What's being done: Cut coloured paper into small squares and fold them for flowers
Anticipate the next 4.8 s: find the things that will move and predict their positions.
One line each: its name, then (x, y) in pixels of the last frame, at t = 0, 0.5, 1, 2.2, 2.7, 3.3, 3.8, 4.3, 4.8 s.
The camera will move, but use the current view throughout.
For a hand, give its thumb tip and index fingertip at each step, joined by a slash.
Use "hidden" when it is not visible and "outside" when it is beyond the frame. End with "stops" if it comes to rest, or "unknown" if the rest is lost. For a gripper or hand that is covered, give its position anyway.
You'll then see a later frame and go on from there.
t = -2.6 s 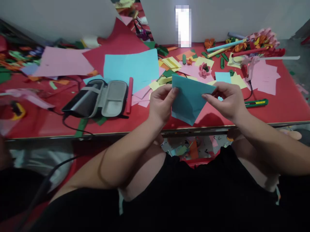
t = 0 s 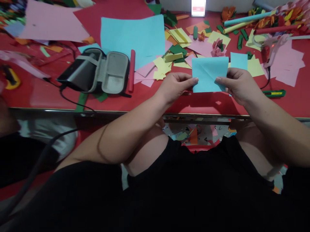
light blue paper sheet: (210, 75) (210, 74) (209, 71) (203, 92) (207, 94) (210, 93) (210, 95) (203, 92) (203, 104)
green utility knife: (273, 94) (273, 94) (273, 94) (273, 94) (273, 94) (273, 94) (273, 94) (273, 94) (264, 95)
left hand: (199, 79)/(194, 85) (198, 78)/(194, 84) (198, 78)/(192, 84) (195, 97)/(191, 91) (202, 105)/(209, 89) (202, 97)/(214, 90) (205, 99)/(217, 89) (199, 97)/(203, 82) (195, 114)/(201, 109)
right hand: (212, 82)/(217, 76) (213, 81)/(216, 75) (210, 85)/(214, 80) (202, 115)/(197, 109) (201, 120)/(198, 112) (203, 118)/(198, 108) (204, 119)/(197, 108) (230, 95)/(225, 85) (263, 100)/(263, 97)

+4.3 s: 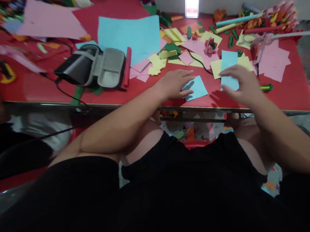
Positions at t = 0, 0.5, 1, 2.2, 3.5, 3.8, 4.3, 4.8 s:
light blue paper sheet: (196, 89) (195, 100) (192, 92) (189, 87) (191, 89) stops
green utility knife: (265, 88) (252, 91) (247, 83) (203, 88) (194, 87) (194, 87) (199, 88) (209, 89)
left hand: (192, 93)/(196, 79) (188, 109)/(195, 104) (190, 99)/(189, 98) (185, 96)/(187, 81) (185, 98)/(191, 80) stops
right hand: (220, 89)/(215, 81) (253, 96)/(253, 93) (243, 92)/(245, 92) (199, 89)/(201, 98) (202, 92)/(194, 85) (202, 92)/(193, 86) (206, 91)/(197, 86) (217, 92)/(208, 88)

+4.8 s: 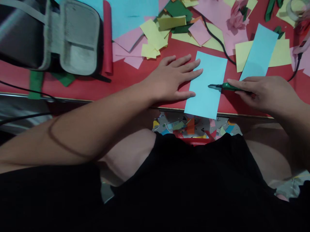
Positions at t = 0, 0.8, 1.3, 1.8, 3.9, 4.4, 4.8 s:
light blue paper sheet: (206, 85) (205, 62) stops
light blue paper piece: hidden (202, 102) (208, 102) (204, 96) (187, 107) stops
green utility knife: (230, 87) (259, 86) (253, 64) (257, 59) (250, 84) (246, 90) (253, 87)
left hand: (192, 94)/(206, 71) (196, 95)/(202, 68) (200, 110)/(207, 94) (192, 103)/(191, 108) (199, 96)/(200, 88) (196, 88)/(199, 87) (203, 95)/(208, 83)
right hand: (239, 91)/(226, 82) (261, 92)/(252, 78) (255, 71)/(251, 59) (260, 67)/(254, 59) (254, 86)/(240, 80) (249, 92)/(239, 91) (256, 90)/(250, 87)

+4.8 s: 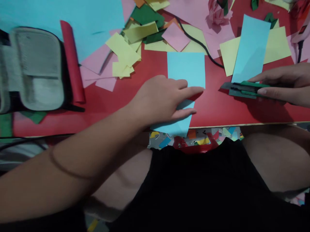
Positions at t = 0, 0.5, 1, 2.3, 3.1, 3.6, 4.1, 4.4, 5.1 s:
light blue paper piece: (176, 122) (177, 125) (175, 126) (173, 123) (181, 116) (163, 109) (155, 94) (189, 106) (179, 87)
green utility knife: (249, 90) (256, 82) hidden (243, 94) (249, 83) (244, 85) (239, 86) (230, 87) (224, 92)
left hand: (193, 107)/(198, 91) (198, 111)/(200, 97) (198, 109)/(202, 95) (189, 104)/(196, 96) (186, 125)/(187, 100) (170, 117)/(173, 106) (165, 98)/(169, 89) (194, 112)/(201, 90) (175, 68)/(157, 28)
right hand: (253, 93)/(247, 89) (257, 84)/(250, 81) unknown

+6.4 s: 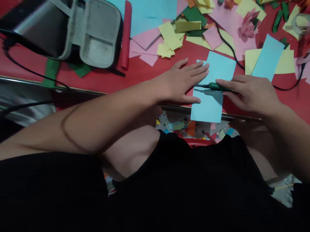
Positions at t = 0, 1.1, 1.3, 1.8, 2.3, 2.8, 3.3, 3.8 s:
light blue paper piece: (207, 103) (207, 105) (207, 104) (207, 104) (207, 106) (207, 108) (188, 97) (164, 78)
light blue paper piece: hidden hidden hidden hidden hidden (208, 74) (195, 67) (183, 59)
green utility knife: (217, 87) (232, 92) (244, 93) (254, 82) (252, 82) (254, 81) (267, 73) (261, 71)
left hand: (199, 102)/(211, 73) (198, 100)/(209, 72) (199, 101)/(209, 71) (197, 103)/(210, 72) (206, 106)/(219, 77) (208, 108)/(218, 74) (191, 96)/(198, 69) (212, 96)/(217, 78)
right hand: (225, 91)/(215, 83) (239, 95)/(228, 89) (249, 97)/(237, 91) (253, 92)/(256, 86) (250, 88)/(252, 85) (252, 88)/(253, 83) (264, 82)/(268, 77) (264, 81)/(262, 75)

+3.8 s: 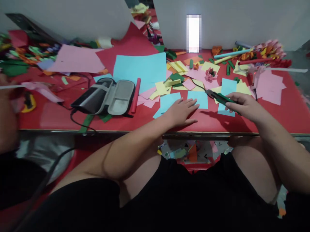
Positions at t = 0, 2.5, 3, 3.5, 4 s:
light blue paper sheet: (199, 99) (200, 117) (201, 119) (197, 109) (202, 104)
left hand: (196, 119)/(199, 106) (195, 129)/(198, 124) (196, 133)/(200, 125) (191, 109)/(193, 108) (186, 99)/(186, 89)

